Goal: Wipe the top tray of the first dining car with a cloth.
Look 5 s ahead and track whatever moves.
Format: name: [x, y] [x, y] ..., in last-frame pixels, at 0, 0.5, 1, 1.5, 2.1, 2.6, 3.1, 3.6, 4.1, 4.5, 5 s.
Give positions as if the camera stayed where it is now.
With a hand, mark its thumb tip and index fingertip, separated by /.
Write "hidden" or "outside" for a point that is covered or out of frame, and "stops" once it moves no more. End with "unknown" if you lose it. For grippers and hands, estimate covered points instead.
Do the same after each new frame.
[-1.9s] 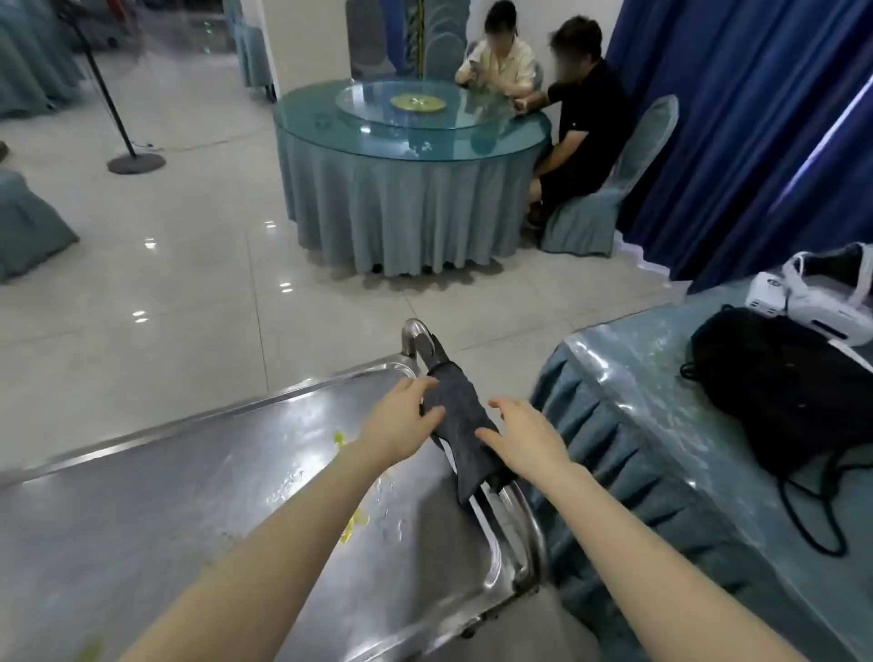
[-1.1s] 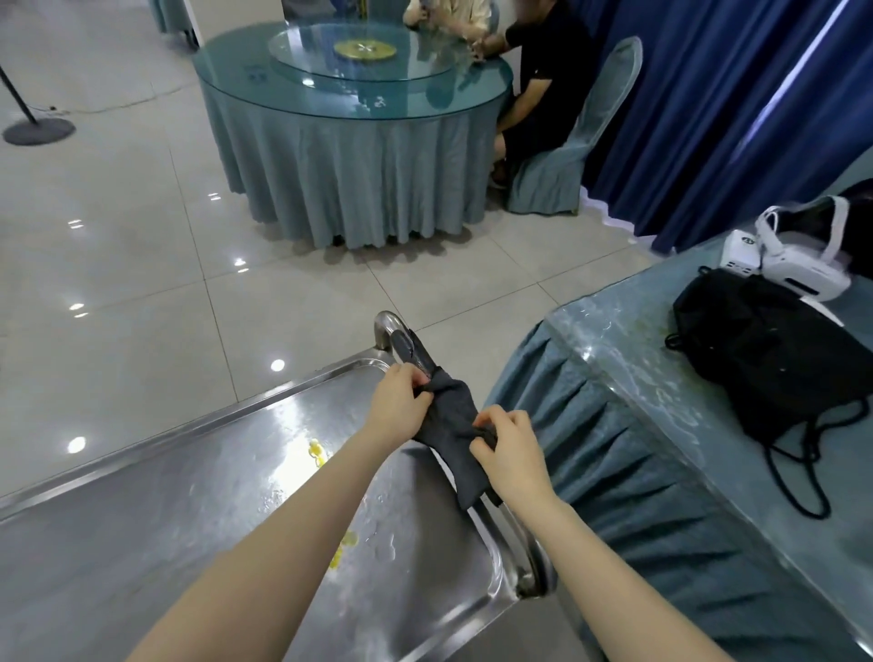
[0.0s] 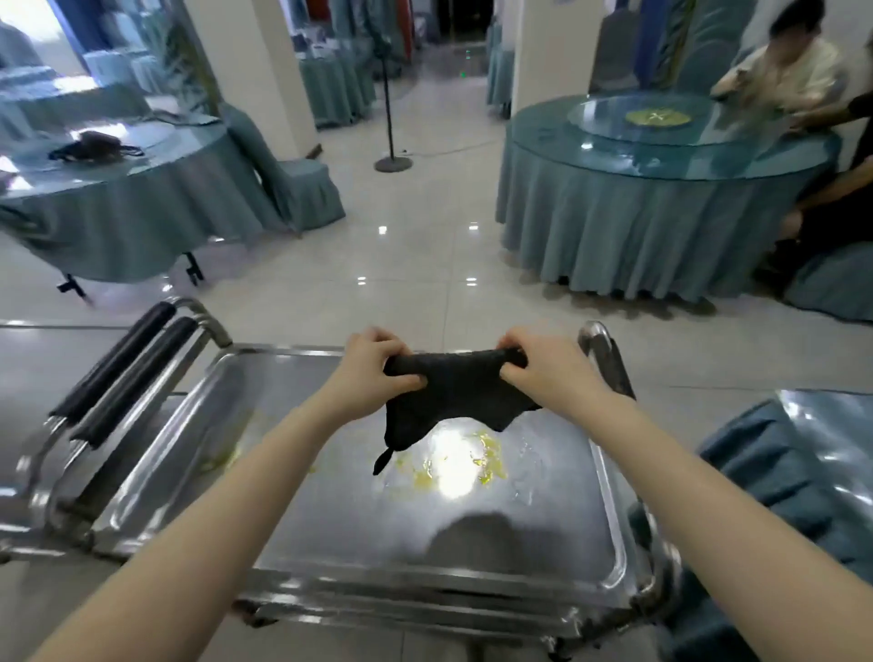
dark gray cleaning cloth: [454, 390] [212, 504] [125, 520] [188, 472] [217, 477] [192, 503] [246, 377] [201, 475] [234, 418] [263, 416] [234, 491]
left hand: [423, 381]/[417, 374] [163, 498]/[146, 489] [83, 500]/[78, 489] [150, 448]/[145, 440] [164, 395]/[178, 385] [149, 385]/[163, 369] [149, 386]/[159, 367] [167, 369]/[181, 353] stops
right hand: [506, 363]/[496, 353] [273, 463]/[252, 454] [181, 486]/[150, 483] [232, 436]/[224, 431] [244, 470]/[259, 456] [152, 523]/[172, 485] [215, 375]/[235, 354] [162, 487]/[177, 450] [204, 418]/[224, 391] [236, 413]/[256, 388] [203, 497]/[222, 460]

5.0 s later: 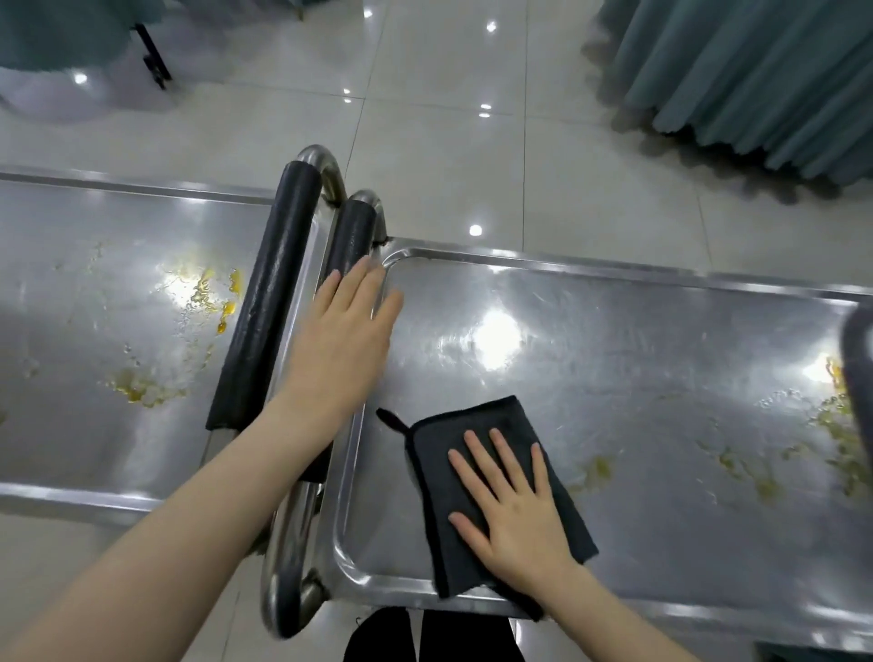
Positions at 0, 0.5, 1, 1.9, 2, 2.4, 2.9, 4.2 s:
dark gray cleaning cloth: [494, 498] [533, 327] [577, 457] [621, 429] [626, 367] [645, 479] [682, 336] [837, 533]
left hand: [373, 327]/[385, 289] [413, 336]/[415, 288] [476, 407]/[478, 378] [513, 417]/[507, 374] [510, 419]/[504, 377] [537, 411]/[524, 382] [600, 425]/[591, 387] [752, 433]/[745, 399]
right hand: [455, 511]/[459, 450] [503, 322]/[519, 285] [539, 467]/[542, 412] [587, 431]/[598, 382] [598, 362]/[611, 324] [610, 475]/[622, 425] [656, 333]/[669, 299] [792, 534]/[791, 476]

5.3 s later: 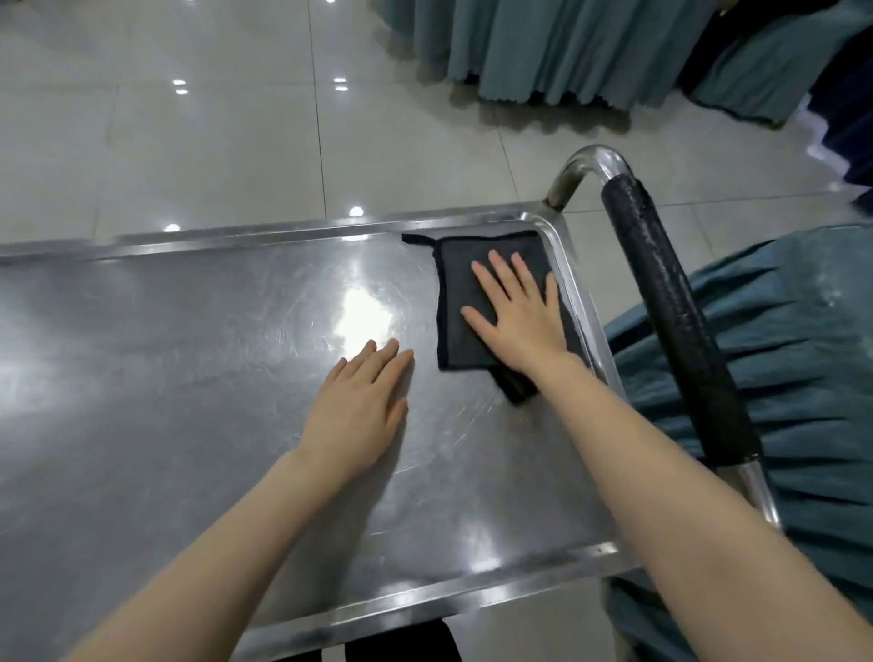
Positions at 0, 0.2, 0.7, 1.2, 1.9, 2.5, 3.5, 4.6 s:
dark gray cleaning cloth: [502, 307] [506, 267] [561, 442] [486, 302] [405, 416] [533, 464] [319, 579] [484, 565]
left hand: [400, 393]/[405, 345] [402, 396]/[405, 359] [398, 393]/[405, 359] [389, 394]/[403, 362] [268, 508]/[265, 459] [201, 583]/[203, 530] outside outside/[267, 656]
right hand: [470, 307]/[481, 264] [479, 265]/[497, 230] [523, 443]/[538, 389] [453, 302]/[464, 260] [365, 421]/[387, 365] [494, 462]/[535, 418] [274, 607]/[310, 528] [486, 615]/[477, 577]

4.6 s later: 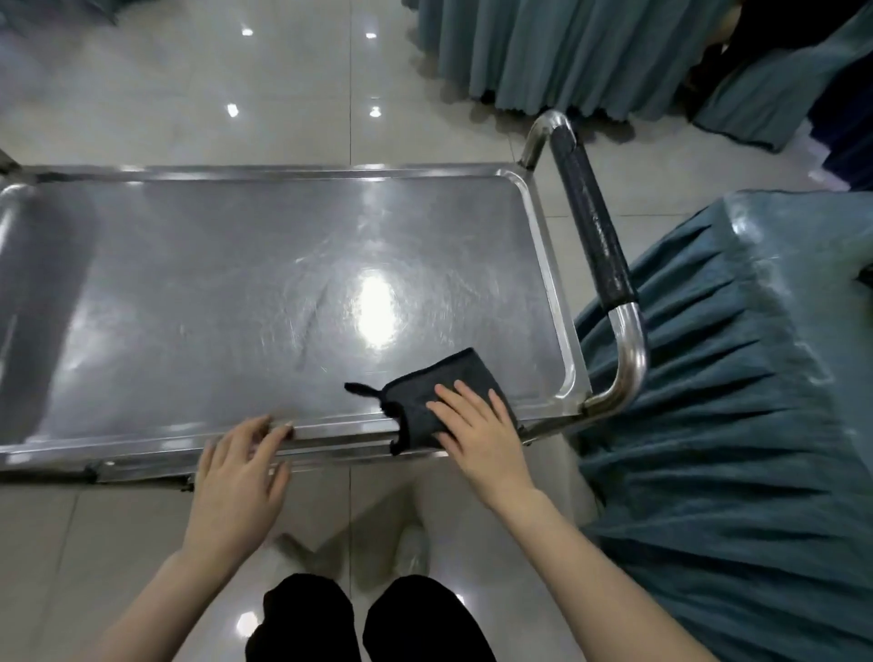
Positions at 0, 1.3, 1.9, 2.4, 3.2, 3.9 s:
dark gray cleaning cloth: [443, 399] [143, 428] [153, 424] [3, 430] outside [21, 309]
left hand: [282, 465]/[281, 438] outside outside outside outside outside
right hand: [442, 436]/[437, 404] [125, 462]/[119, 428] [148, 467]/[132, 427] outside outside outside/[15, 272]

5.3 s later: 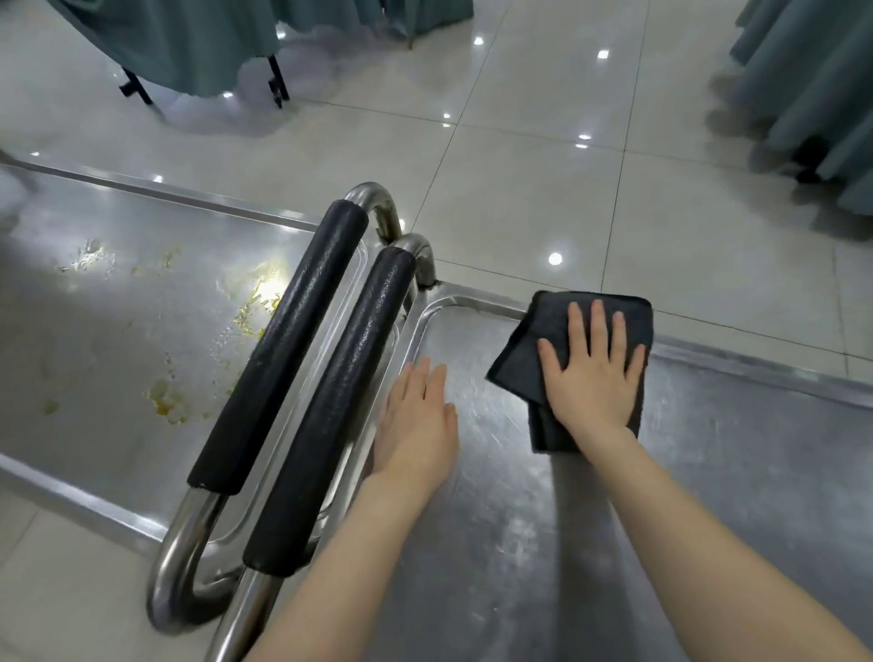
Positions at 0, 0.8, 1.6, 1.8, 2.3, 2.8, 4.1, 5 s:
dark gray cleaning cloth: [576, 363] [675, 403] [800, 439] [801, 442] [726, 428] [775, 438] outside [867, 430]
left hand: [444, 396]/[436, 355] [532, 389]/[524, 345] [542, 414]/[538, 369] [542, 412]/[539, 364] [550, 409]/[538, 370] [675, 456]/[669, 415] [843, 523]/[832, 476] [762, 509]/[768, 473]
right hand: [546, 342]/[578, 308] [643, 390]/[663, 353] [766, 422]/[798, 387] [759, 414]/[798, 386] [686, 416]/[703, 372] [734, 429]/[747, 383] outside [828, 403]/[820, 367]

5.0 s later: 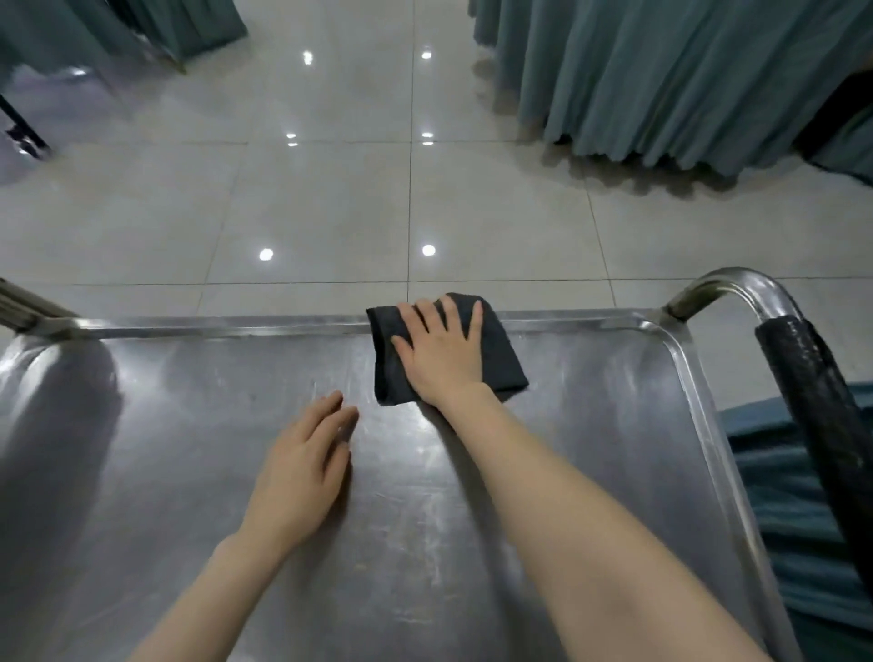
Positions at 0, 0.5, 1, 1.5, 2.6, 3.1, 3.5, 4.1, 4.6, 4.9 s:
dark gray cleaning cloth: [443, 349] [580, 350] [288, 345] [258, 344] [48, 455] [180, 419] [331, 524] outside outside outside
left hand: [340, 448]/[350, 413] [260, 434]/[257, 399] [120, 458]/[130, 426] [57, 469]/[60, 428] outside outside [62, 570]/[92, 518] outside outside outside
right hand: [400, 336]/[405, 306] [541, 321]/[559, 304] [237, 326]/[254, 314] [210, 327]/[237, 312] [6, 488]/[4, 438] [140, 422]/[161, 372] [299, 519]/[321, 463] outside/[199, 657] outside outside

